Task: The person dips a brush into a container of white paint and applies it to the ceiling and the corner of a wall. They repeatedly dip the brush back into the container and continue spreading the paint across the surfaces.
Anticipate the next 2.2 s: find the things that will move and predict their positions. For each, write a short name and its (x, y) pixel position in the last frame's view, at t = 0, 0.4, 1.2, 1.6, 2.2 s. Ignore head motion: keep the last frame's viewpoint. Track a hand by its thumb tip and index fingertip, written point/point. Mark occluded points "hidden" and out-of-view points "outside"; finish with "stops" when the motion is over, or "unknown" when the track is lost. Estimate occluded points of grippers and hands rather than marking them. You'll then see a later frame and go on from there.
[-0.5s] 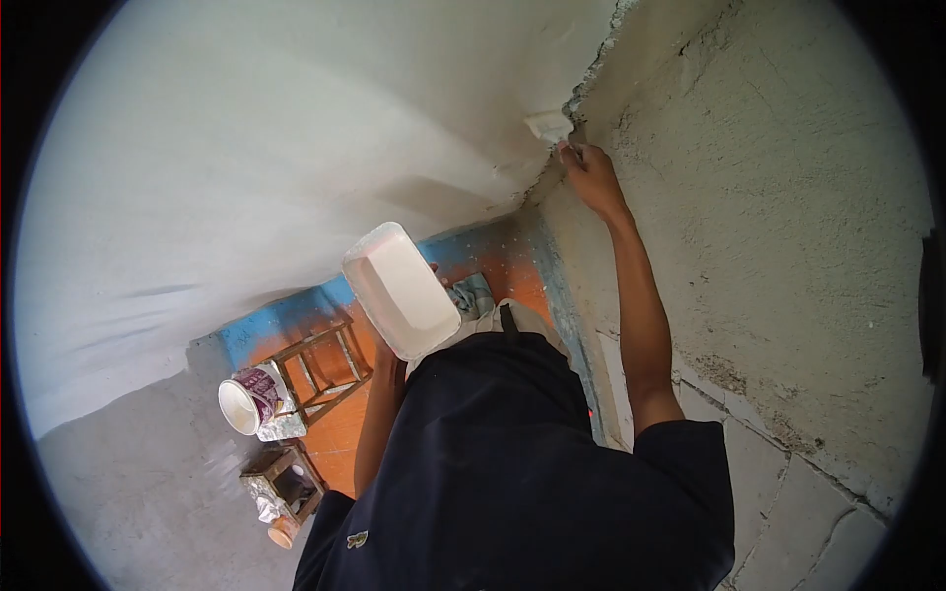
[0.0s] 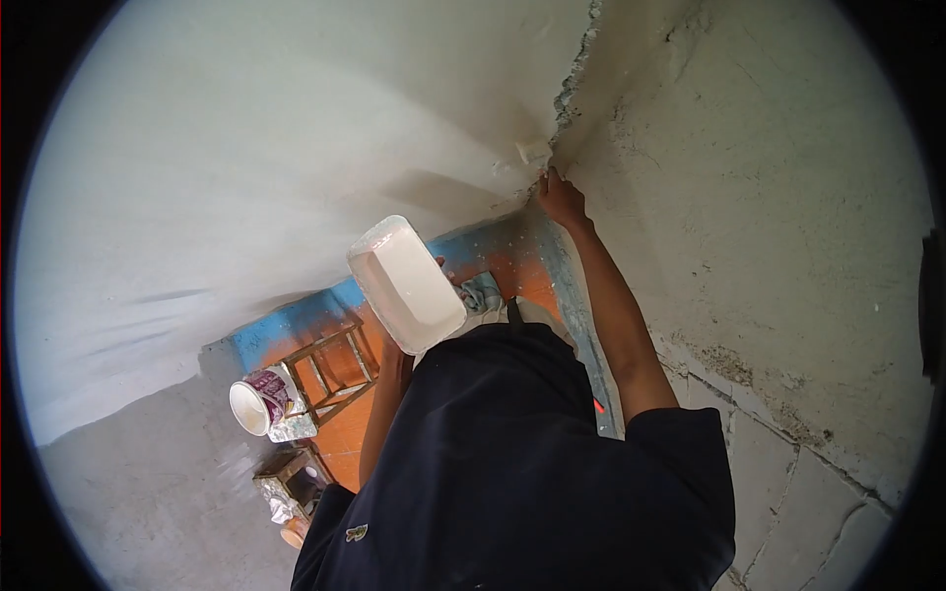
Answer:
paint brush: (537, 157) (553, 110) (549, 105) (538, 157) (539, 138)
right hand: (541, 176)/(551, 177) (560, 139)/(571, 146) (558, 133)/(565, 140) (542, 173)/(555, 167) (541, 158)/(542, 159)

